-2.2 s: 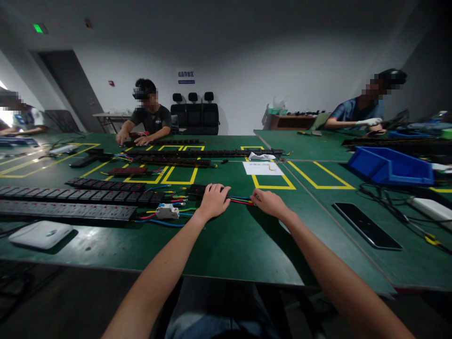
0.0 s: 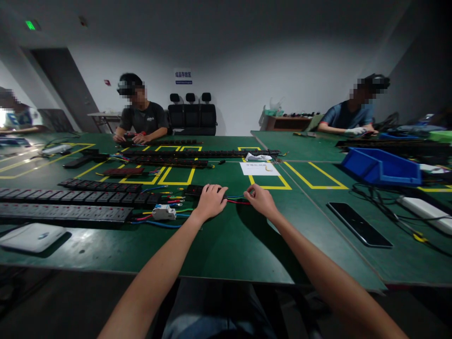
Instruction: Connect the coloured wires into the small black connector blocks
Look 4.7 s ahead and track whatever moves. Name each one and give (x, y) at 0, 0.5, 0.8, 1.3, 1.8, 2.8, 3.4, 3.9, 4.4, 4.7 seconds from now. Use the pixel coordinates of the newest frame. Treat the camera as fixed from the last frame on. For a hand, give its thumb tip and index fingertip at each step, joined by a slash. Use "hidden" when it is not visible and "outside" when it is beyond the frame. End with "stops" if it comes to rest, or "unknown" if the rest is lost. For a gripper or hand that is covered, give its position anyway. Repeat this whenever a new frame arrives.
left hand: (226, 198)/(228, 188) (226, 198)/(228, 189) (226, 198)/(228, 188) (226, 198)/(228, 188) (225, 196)/(228, 186) (225, 196)/(228, 187) (225, 196)/(227, 186) (224, 196)/(227, 185) (225, 191)/(226, 179) (225, 188)/(225, 176)
right hand: (245, 193)/(248, 194) (246, 197)/(247, 195) (247, 196)/(251, 196) (251, 199)/(254, 204) (253, 201)/(251, 200) (256, 193)/(254, 193) (253, 196)/(251, 195) (252, 196)/(251, 194) (257, 186)/(253, 186) (254, 187)/(251, 188)

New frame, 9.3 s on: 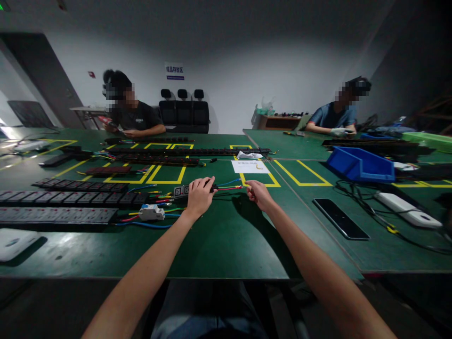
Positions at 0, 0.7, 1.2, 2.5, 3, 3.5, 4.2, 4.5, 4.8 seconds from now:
right hand: (245, 182)/(246, 184) (246, 193)/(243, 192) (243, 195)/(240, 194) (247, 190)/(243, 187) (242, 194)/(238, 192) (242, 195)/(238, 194) stops

